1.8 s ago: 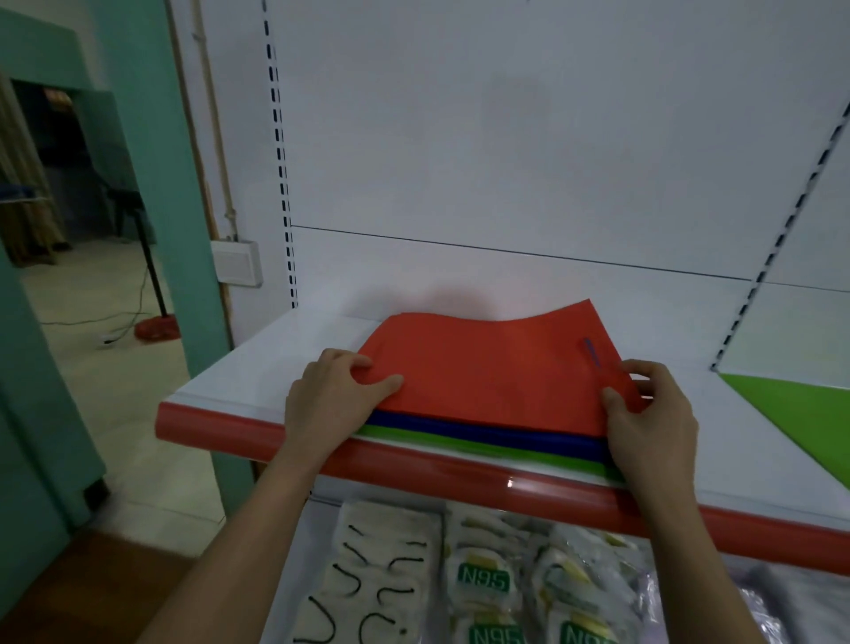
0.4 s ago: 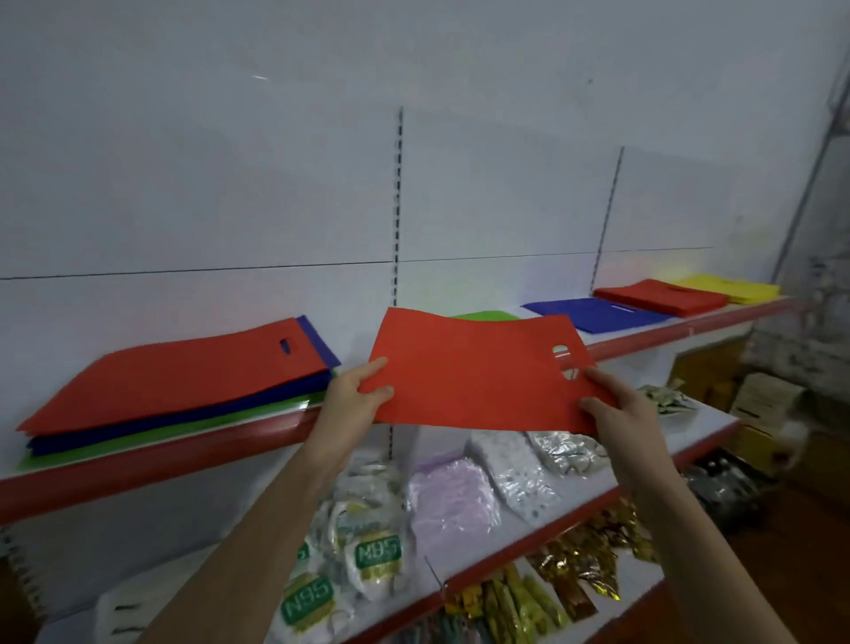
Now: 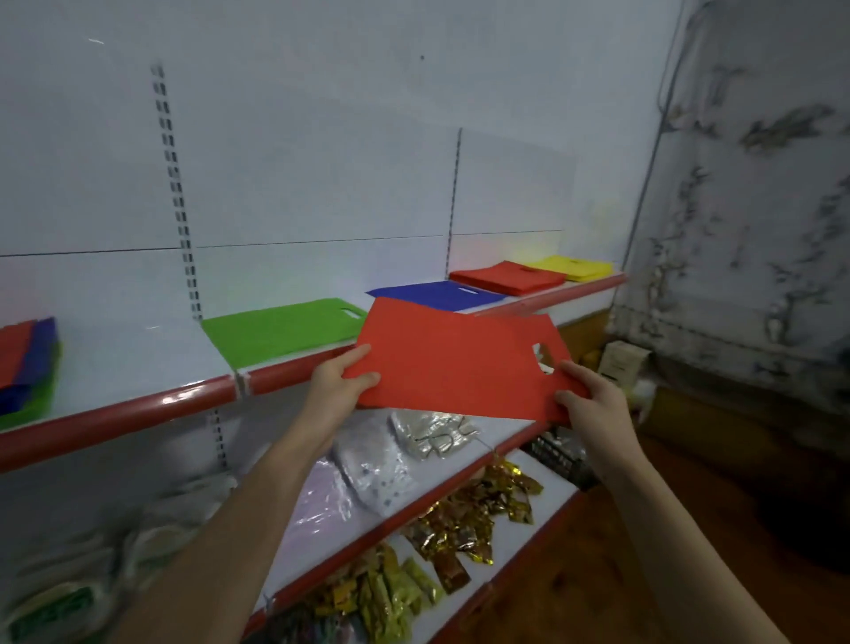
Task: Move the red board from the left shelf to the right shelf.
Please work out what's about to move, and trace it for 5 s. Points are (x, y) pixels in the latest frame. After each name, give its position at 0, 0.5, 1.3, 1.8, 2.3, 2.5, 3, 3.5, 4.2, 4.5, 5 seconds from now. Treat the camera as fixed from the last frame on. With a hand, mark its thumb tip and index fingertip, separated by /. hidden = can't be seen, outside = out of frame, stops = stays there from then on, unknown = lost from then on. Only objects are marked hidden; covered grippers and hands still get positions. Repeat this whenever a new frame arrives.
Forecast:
red flat bag with handle slot: (458, 361) (575, 342) (562, 288) (515, 279) (500, 281) stops
left hand: (378, 379)/(369, 346) (528, 351)/(515, 326) (558, 294)/(537, 278) (535, 277)/(512, 267) (531, 290)/(498, 279) (539, 280)/(512, 271) (569, 312)/(561, 319) (560, 390)/(546, 406) (225, 478)/(186, 506) outside outside
right hand: (562, 390)/(561, 357) (666, 355)/(665, 333) (636, 285)/(631, 275) (572, 266)/(561, 259) (549, 258)/(543, 261) (548, 262)/(546, 267) (567, 306)/(563, 314) (552, 389)/(538, 397) (237, 460)/(248, 465) outside/(45, 520) outside

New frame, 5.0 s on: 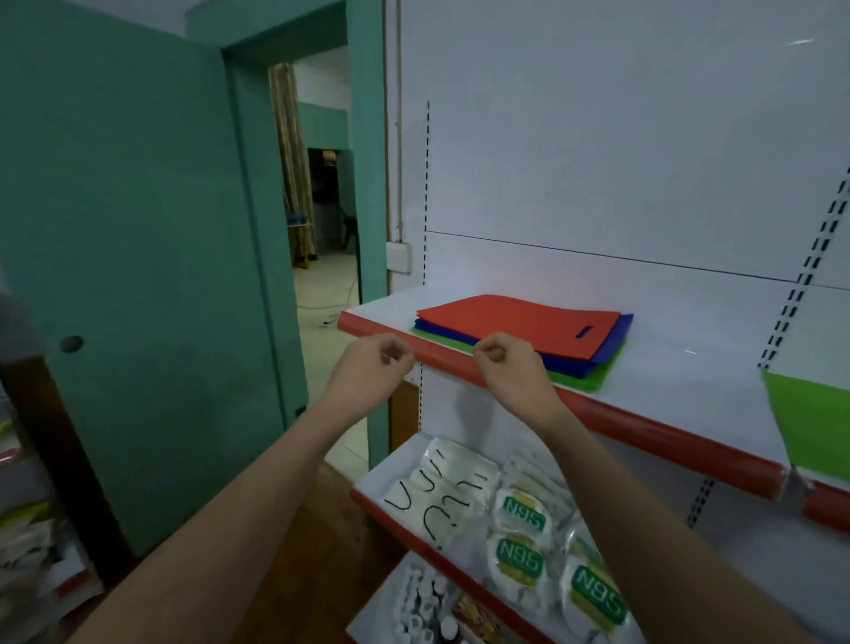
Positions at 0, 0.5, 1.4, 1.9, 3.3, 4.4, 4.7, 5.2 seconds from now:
red flat bag with handle slot: (518, 323) (518, 323) (519, 306) (568, 309) hidden hidden hidden hidden
left hand: (411, 352)/(416, 353) (436, 300)/(440, 296) (454, 308)/(448, 304) (488, 306)/(506, 282) unknown
right hand: (478, 351)/(472, 354) (572, 326)/(584, 322) (599, 327)/(593, 313) (673, 370)/(679, 335) unknown

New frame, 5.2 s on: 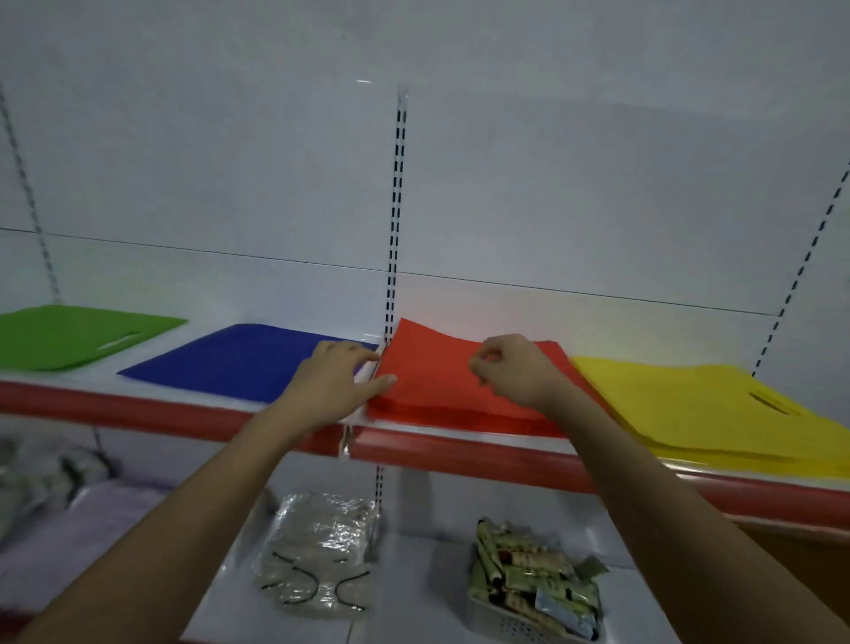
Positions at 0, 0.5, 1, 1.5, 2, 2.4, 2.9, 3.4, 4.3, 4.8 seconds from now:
left hand: (397, 378)/(377, 354) outside outside outside outside outside outside outside outside outside
right hand: (471, 363)/(473, 375) (52, 450)/(80, 474) outside outside outside outside outside outside outside outside

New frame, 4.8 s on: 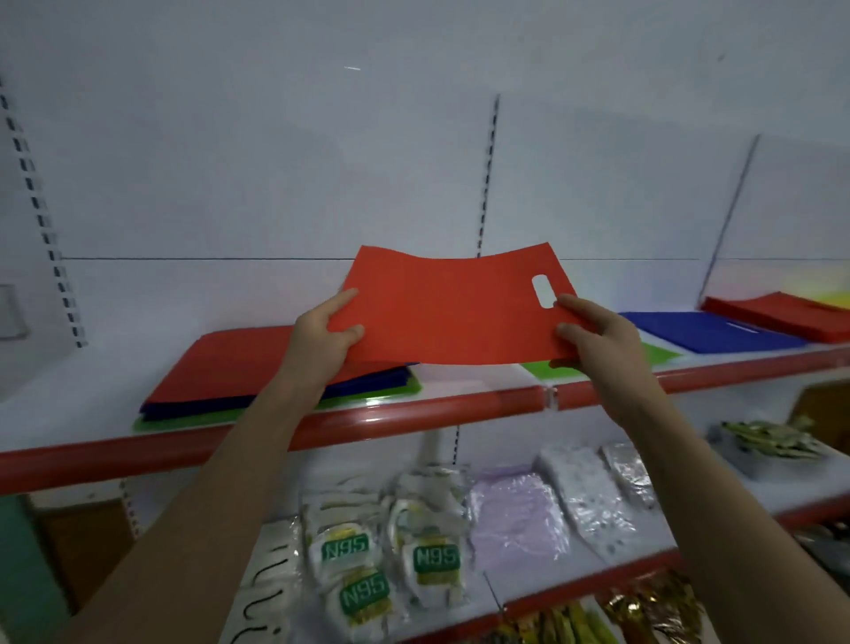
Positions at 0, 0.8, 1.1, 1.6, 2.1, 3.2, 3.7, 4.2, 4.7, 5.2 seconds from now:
red flat bag with handle slot: (452, 309) outside outside outside outside (746, 314) stops
left hand: (360, 332)/(354, 287) outside/(834, 384) outside outside outside (846, 319)/(809, 310) outside outside outside (300, 487)/(290, 477)
right hand: (563, 325)/(559, 296) outside outside outside outside outside outside outside (670, 625)/outside (362, 441)/(355, 450)

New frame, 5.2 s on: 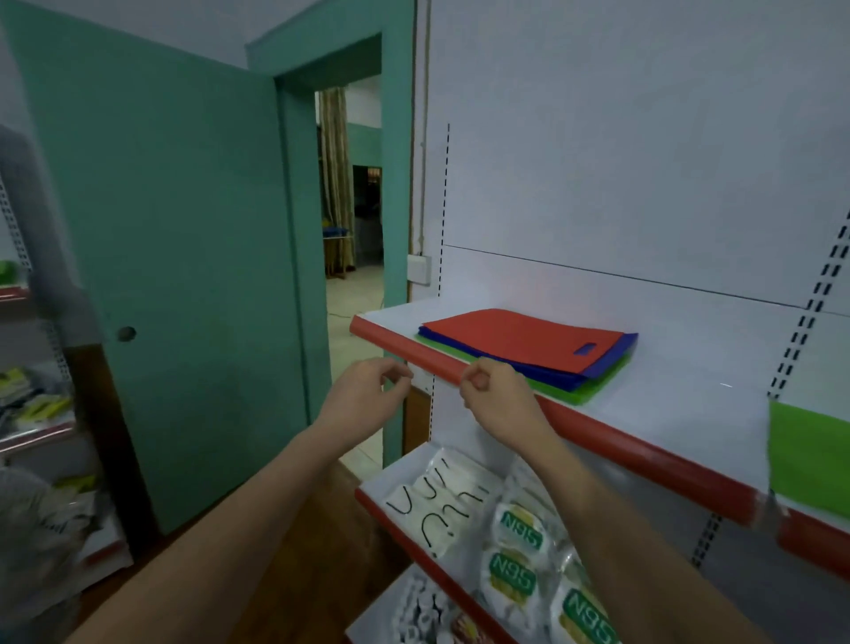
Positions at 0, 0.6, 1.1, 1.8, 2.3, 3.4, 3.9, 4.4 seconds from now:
red flat bag with handle slot: (521, 339) (521, 339) (526, 340) (515, 311) (567, 324) hidden hidden hidden
left hand: (408, 375)/(414, 372) (444, 310)/(447, 305) (463, 324)/(456, 318) (451, 297)/(454, 306) (473, 312)/(494, 293) unknown
right hand: (466, 384)/(459, 386) (568, 345)/(584, 348) (588, 356)/(606, 351) (574, 319)/(584, 301) (645, 366)/(691, 356) unknown

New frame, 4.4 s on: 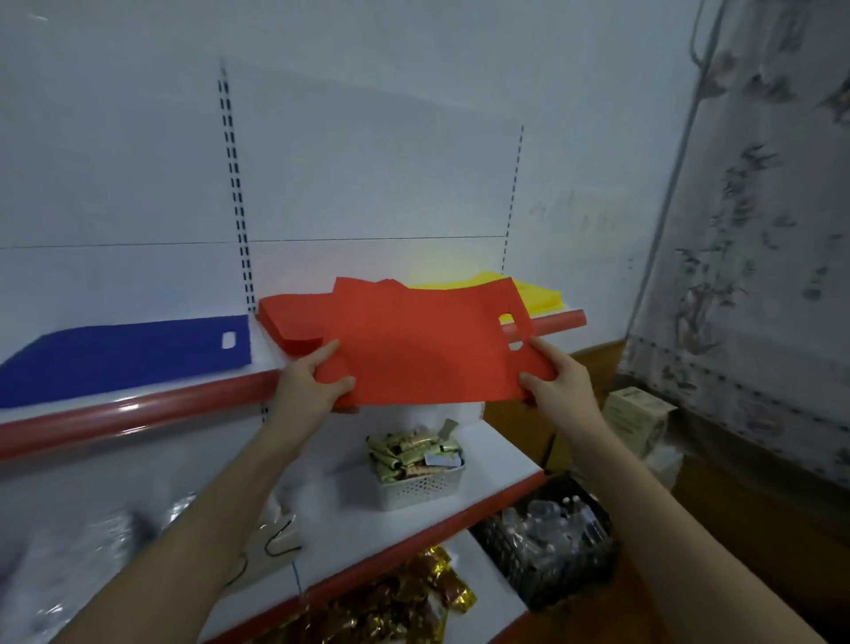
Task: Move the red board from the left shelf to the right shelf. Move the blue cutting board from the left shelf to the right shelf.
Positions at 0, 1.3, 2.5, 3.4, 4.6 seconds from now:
red flat bag with handle slot: (428, 344) (345, 310) stops
left hand: (352, 380)/(336, 337) (303, 342)/(291, 341) unknown
right hand: (526, 373)/(532, 333) (357, 326)/(359, 337) unknown

